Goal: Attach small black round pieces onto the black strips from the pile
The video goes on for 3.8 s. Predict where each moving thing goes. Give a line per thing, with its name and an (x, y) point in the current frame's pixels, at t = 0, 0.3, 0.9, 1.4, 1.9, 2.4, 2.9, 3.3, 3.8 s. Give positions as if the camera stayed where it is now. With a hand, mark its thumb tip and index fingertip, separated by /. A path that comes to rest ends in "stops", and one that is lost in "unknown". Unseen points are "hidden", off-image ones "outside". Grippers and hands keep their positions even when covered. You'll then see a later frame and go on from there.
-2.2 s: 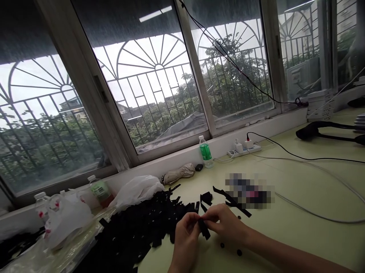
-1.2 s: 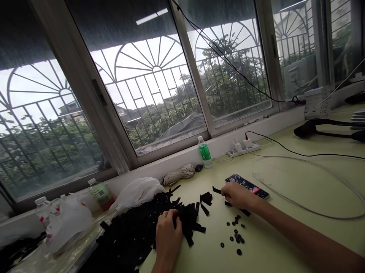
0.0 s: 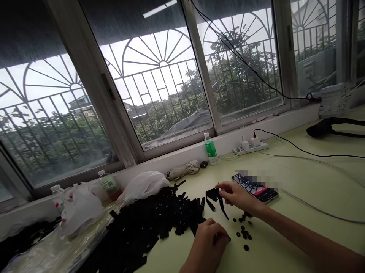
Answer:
black fabric strip: (221, 205) (223, 193) (219, 186) (221, 193) (214, 198) (211, 207) (209, 207) (207, 210) (206, 215)
left hand: (223, 239)/(232, 241) (225, 240)/(234, 238) (241, 246)/(251, 237) (238, 240)/(243, 246) (215, 215)/(216, 215) (212, 216)/(209, 210) (207, 212)/(205, 212) (210, 214)/(206, 211) (206, 212)/(201, 213)
right hand: (219, 193)/(216, 191) (222, 183)/(223, 187) (220, 186)/(218, 183) (220, 193)/(215, 188) (216, 200)/(209, 189) (213, 212)/(206, 198) (212, 216)/(203, 200) (212, 221)/(200, 206) (228, 241)/(224, 234)

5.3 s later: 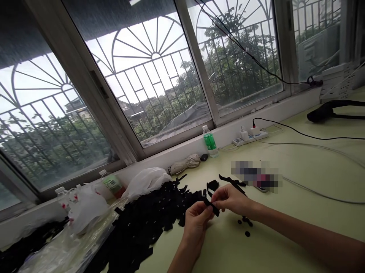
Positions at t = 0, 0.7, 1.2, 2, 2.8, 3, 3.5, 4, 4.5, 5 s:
black fabric strip: (212, 206) (213, 207) (211, 204) (211, 208) (188, 203) hidden hidden hidden hidden hidden
black fabric strip: hidden hidden (210, 192) (210, 192) (216, 193) (219, 192) (219, 189) (223, 194) (220, 201) (217, 215)
left hand: (213, 207)/(211, 207) (212, 204)/(213, 207) (212, 204)/(213, 206) (214, 206)/(213, 211) (189, 206)/(194, 198) (222, 223)/(232, 219) (246, 235)/(255, 228) (230, 226)/(236, 229) (215, 207)/(213, 207) (211, 205)/(210, 206)
right hand: (212, 205)/(212, 206) (211, 208)/(211, 206) (211, 206)/(212, 204) (212, 209)/(211, 209) (219, 197)/(213, 196) (222, 193)/(212, 188) (219, 189)/(212, 183) (215, 187)/(212, 184) (214, 198)/(208, 189) (214, 214)/(203, 202)

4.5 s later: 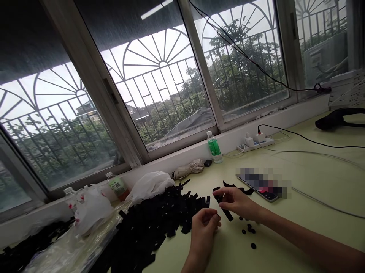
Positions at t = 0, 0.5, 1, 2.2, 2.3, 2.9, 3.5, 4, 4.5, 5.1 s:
black fabric strip: (225, 209) (222, 223) (216, 217) (222, 223) (221, 223) (217, 220) (211, 219) (196, 214) hidden hidden
small black round piece: (244, 231) (244, 231) (244, 231) (217, 210) (216, 209) (214, 212) hidden hidden hidden hidden
left hand: (220, 215)/(218, 214) (216, 213)/(215, 213) (214, 211)/(212, 214) (217, 213)/(217, 217) (217, 213)/(217, 217) (216, 212)/(216, 215) (210, 209)/(210, 209) (198, 211)/(203, 208) (207, 217)/(215, 215) (216, 222)/(224, 221)
right hand: (219, 205)/(212, 195) (219, 222)/(208, 208) (227, 220)/(226, 218) (219, 214)/(217, 211) (218, 213)/(216, 209) (216, 215)/(214, 207) (219, 204)/(215, 199) (223, 207)/(218, 203) (224, 201)/(226, 204) (221, 195)/(218, 190)

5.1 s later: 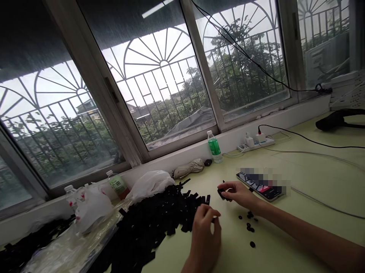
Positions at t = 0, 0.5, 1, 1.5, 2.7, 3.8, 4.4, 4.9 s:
black fabric strip: (224, 194) (220, 191) (219, 194) (229, 193) (228, 191) (222, 212) stops
left hand: (216, 220)/(224, 219) (245, 246)/(254, 248) (232, 234)/(239, 238) (233, 235)/(243, 237) (228, 203)/(230, 205) (214, 202)/(213, 202) stops
right hand: (221, 194)/(218, 189) (220, 197)/(214, 186) (218, 199)/(212, 189) (223, 185)/(220, 184) (223, 188)/(229, 184) (218, 212)/(212, 199) (217, 210)/(212, 197) (216, 215)/(209, 202)

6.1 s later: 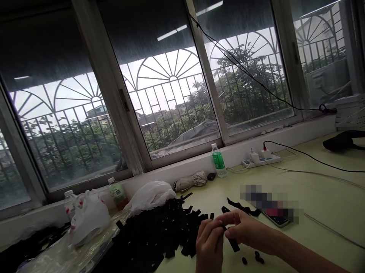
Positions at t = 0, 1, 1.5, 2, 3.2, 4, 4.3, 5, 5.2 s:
black fabric strip: (231, 237) (228, 241) (222, 237) (222, 238) (217, 231) (201, 226) hidden hidden hidden
black fabric strip: (226, 211) (226, 211) (226, 211) (226, 211) (226, 211) (226, 211) (228, 212) (232, 215) (230, 210)
left hand: (223, 231)/(229, 232) (216, 228)/(224, 231) (213, 227)/(220, 229) (224, 230)/(222, 229) (223, 228)/(220, 228) (200, 220)/(205, 222) (208, 230)/(217, 226) (242, 256)/(253, 254) (243, 252)/(253, 253)
right hand: (227, 237)/(217, 226) (232, 241)/(223, 231) (250, 264)/(244, 264) (226, 227)/(225, 227) (221, 230)/(222, 232) (234, 210)/(227, 207) (232, 219)/(231, 222) (234, 211)/(229, 215) (229, 205)/(228, 211)

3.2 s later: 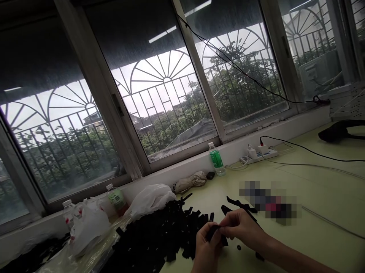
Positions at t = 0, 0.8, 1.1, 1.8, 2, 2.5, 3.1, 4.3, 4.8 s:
black fabric strip: (216, 231) (200, 227) hidden hidden hidden hidden hidden hidden hidden
black fabric strip: (226, 210) (226, 210) (227, 211) (231, 214) (229, 208) (227, 202) (225, 209) (230, 225) (228, 232)
left hand: (221, 228)/(219, 228) (199, 221)/(204, 223) (207, 231)/(217, 226) (242, 255)/(253, 253) (242, 251)/(253, 251) (251, 249)/(266, 245) (248, 255)/(258, 256) (222, 220)/(218, 217) (223, 223)/(218, 222)
right hand: (219, 231)/(221, 232) (233, 209)/(226, 206) (231, 217)/(231, 221) (232, 210)/(228, 214) (227, 204)/(227, 211) (228, 202)/(228, 201) (224, 210)/(228, 213) (225, 221)/(217, 212) (227, 232)/(212, 216)

